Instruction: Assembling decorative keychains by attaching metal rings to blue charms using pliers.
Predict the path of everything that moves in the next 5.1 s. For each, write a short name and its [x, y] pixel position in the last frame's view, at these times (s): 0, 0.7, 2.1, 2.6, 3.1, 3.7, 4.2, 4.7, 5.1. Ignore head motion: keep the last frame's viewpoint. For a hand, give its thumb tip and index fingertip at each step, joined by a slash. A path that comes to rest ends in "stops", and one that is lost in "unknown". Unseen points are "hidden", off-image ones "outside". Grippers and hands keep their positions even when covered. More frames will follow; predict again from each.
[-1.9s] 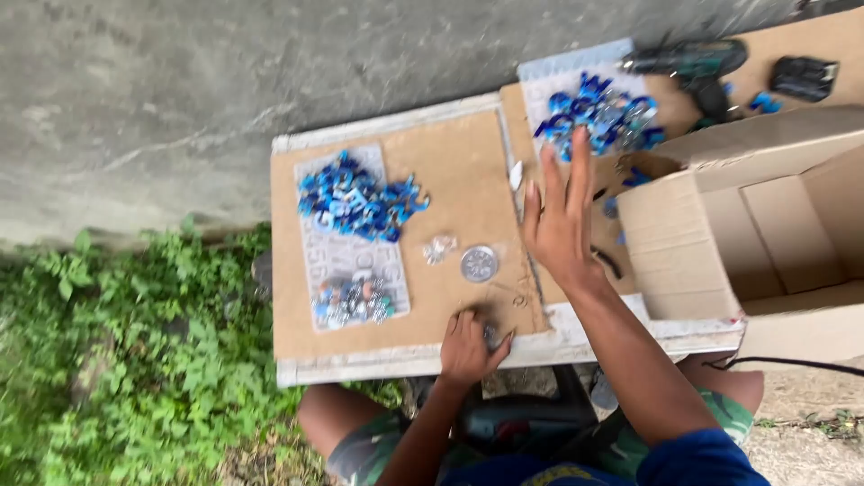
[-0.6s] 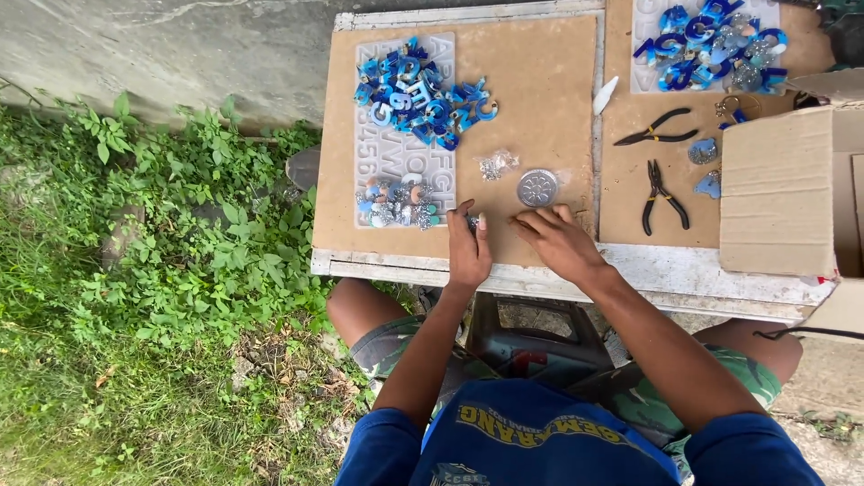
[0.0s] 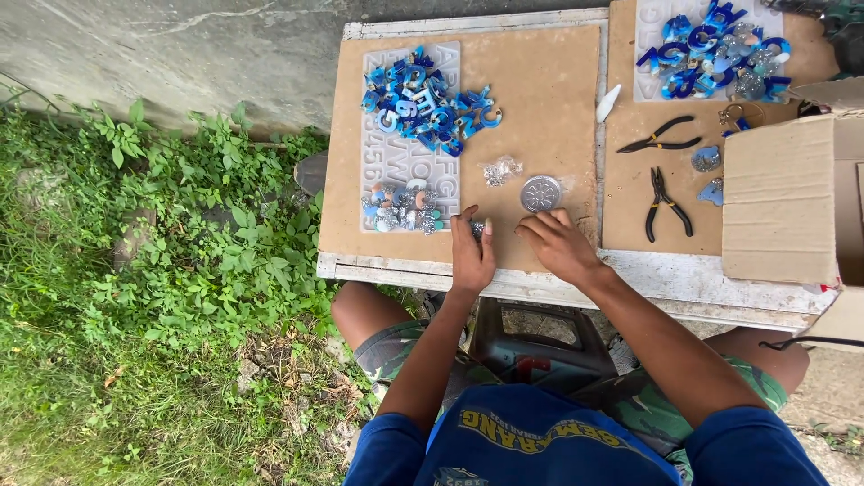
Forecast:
teal and silver glitter letter charm: [478, 228] [519, 232] [497, 231] [503, 228] [509, 224] [530, 218] [549, 215] stops
left hand: [486, 224]/[478, 205] [534, 218]/[534, 220] [521, 243]/[507, 218] [527, 240]/[513, 215] [525, 234]/[516, 207] [544, 235]/[545, 192] [559, 237]/[563, 191] [560, 234]/[564, 190] [552, 227]/[559, 186]
right hand: [526, 232]/[520, 231] [547, 220]/[541, 219] [552, 199]/[556, 199] [549, 201]/[552, 201] [549, 200]/[553, 200] [560, 192]/[558, 198] [573, 201]/[567, 214] [574, 199]/[569, 207] [577, 201]/[573, 201]

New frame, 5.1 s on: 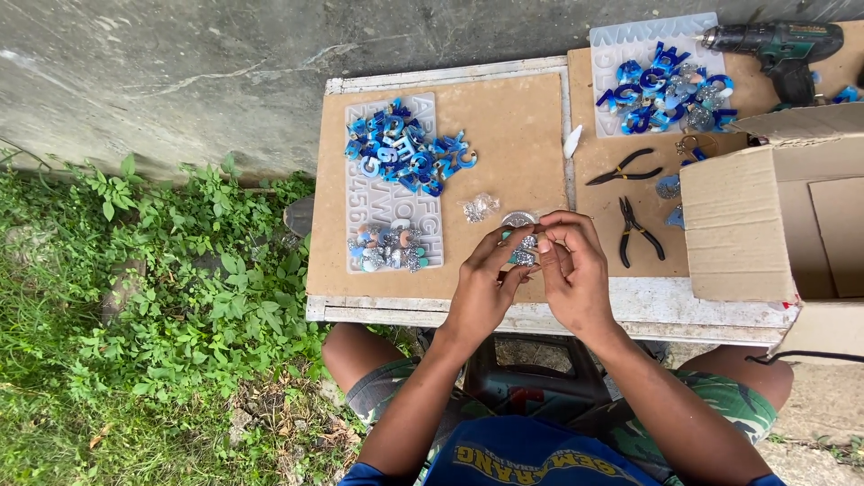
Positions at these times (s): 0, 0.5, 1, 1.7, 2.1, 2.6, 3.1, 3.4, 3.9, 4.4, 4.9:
teal and silver glitter letter charm: [524, 251] [529, 253] [529, 253] [532, 254] [532, 255] [530, 251] [519, 247] [514, 246] [521, 252] [505, 255] [506, 244]
left hand: [525, 265]/[528, 228] [539, 271]/[537, 230] [542, 272]/[538, 230] [546, 274]/[541, 231] [545, 274]/[542, 230] [535, 267]/[542, 229] [516, 259]/[541, 236] [509, 257]/[536, 234] [536, 268]/[521, 219] [486, 239]/[510, 272] [514, 247]/[514, 252]
right hand: [545, 240]/[542, 241] [552, 238]/[545, 248] [552, 239]/[547, 248] [553, 241]/[548, 250] [554, 241]/[549, 250] [554, 239]/[548, 249] [549, 238]/[546, 248] [545, 235]/[539, 247] [569, 229]/[565, 222] [614, 244]/[640, 245] [618, 226]/[610, 258]

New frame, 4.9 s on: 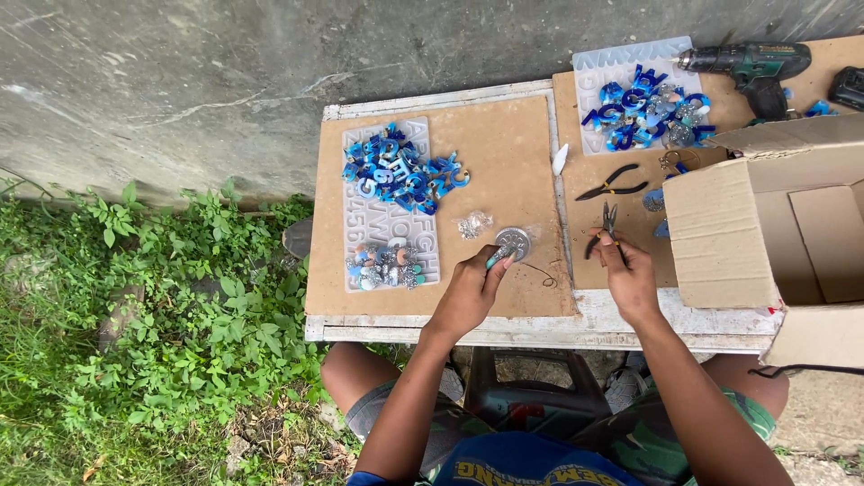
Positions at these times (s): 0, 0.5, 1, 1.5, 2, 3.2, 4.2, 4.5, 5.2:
teal and silver glitter letter charm: [499, 255] [497, 252] [504, 256] [506, 257] [515, 264] [512, 256] [512, 248] [506, 245] [515, 258]
black and yellow handled pliers: [607, 235] [543, 271] [538, 274] [540, 273] [540, 271] [542, 269] [539, 269] [553, 267] [547, 268]
left hand: [507, 258]/[508, 263] [503, 254]/[502, 253] [507, 260]/[508, 258] [510, 262]/[510, 259] [508, 270]/[509, 249] [514, 260]/[517, 247] [510, 250]/[516, 253] [507, 256]/[498, 232] [513, 258]/[508, 237]
right hand: [607, 236]/[602, 267] [538, 278]/[530, 291] [532, 278]/[534, 299] [535, 280]/[539, 299] [536, 277]/[544, 308] [544, 277]/[542, 302] [538, 278]/[522, 286] [548, 273]/[534, 283] [543, 276]/[541, 284]

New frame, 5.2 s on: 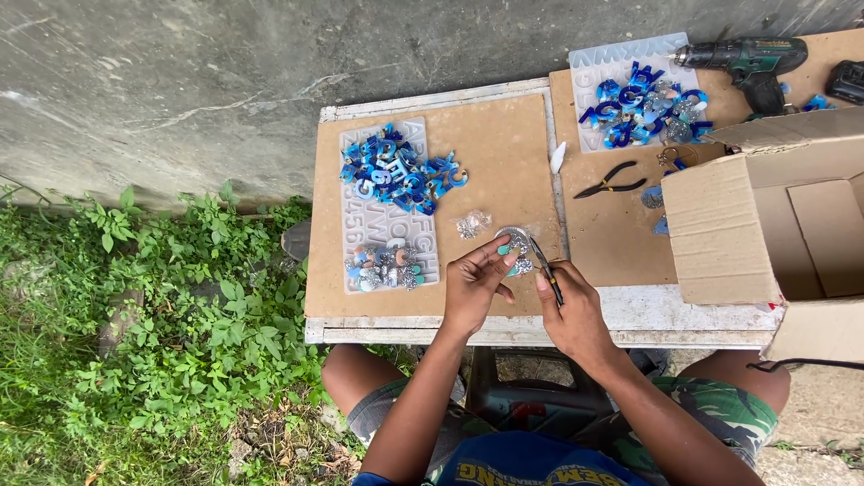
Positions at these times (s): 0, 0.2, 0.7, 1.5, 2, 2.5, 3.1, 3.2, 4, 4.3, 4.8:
teal and silver glitter letter charm: [514, 259] [515, 259] [520, 260] [514, 253] [518, 249] [525, 245] [513, 244] stops
left hand: [512, 259]/[507, 238] [513, 259]/[508, 238] [522, 267]/[514, 245] [505, 242]/[516, 246] [530, 257]/[531, 238] [528, 261]/[516, 226] [499, 228]/[505, 228] [508, 232]/[500, 225] [511, 245]/[508, 220] [525, 262]/[503, 218] [512, 235]/[492, 214]
right hand: [543, 277]/[540, 285] [544, 277]/[543, 288] [550, 273]/[548, 295] [548, 277]/[545, 301] [550, 277]/[546, 302] [556, 266]/[548, 289] stops

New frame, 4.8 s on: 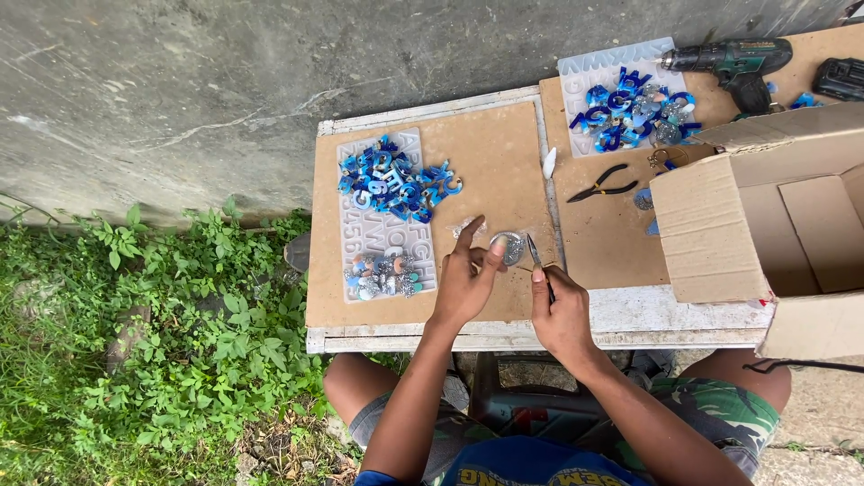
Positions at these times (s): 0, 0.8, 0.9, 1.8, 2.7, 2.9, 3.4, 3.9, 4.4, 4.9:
left hand: [503, 240]/[484, 220] [506, 257]/[520, 248] [505, 259]/[522, 255] [509, 260]/[509, 245] [509, 254]/[507, 230] [510, 256]/[516, 244] [514, 263]/[498, 232] [489, 236]/[486, 221] [503, 251]/[486, 220] [511, 265]/[521, 255]

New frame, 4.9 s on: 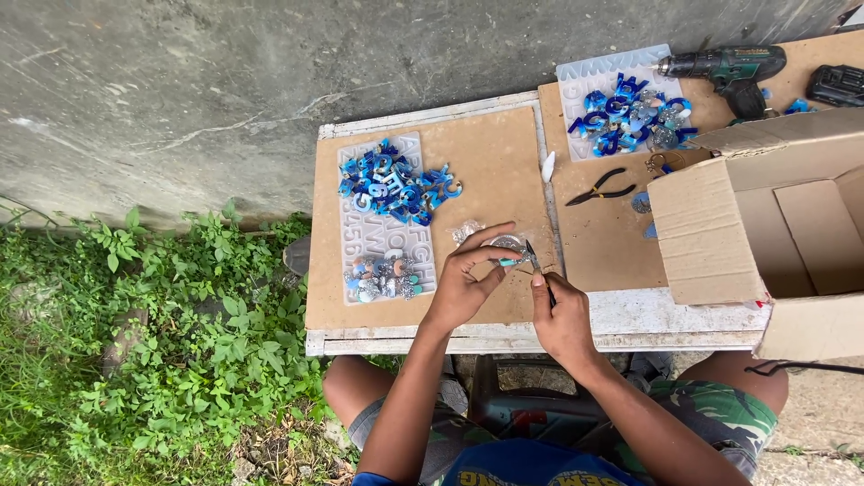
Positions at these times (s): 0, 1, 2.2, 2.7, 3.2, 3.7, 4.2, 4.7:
teal and silver glitter letter charm: [510, 261] [505, 250] [505, 249] [505, 250] [511, 248] [508, 252] [505, 247] [508, 242]
left hand: [512, 267]/[522, 256] [510, 257]/[506, 244] [507, 255]/[514, 239] [492, 234]/[493, 236] [512, 257]/[526, 234] [494, 231]/[508, 241] [504, 245]/[496, 229] [510, 252]/[515, 227]

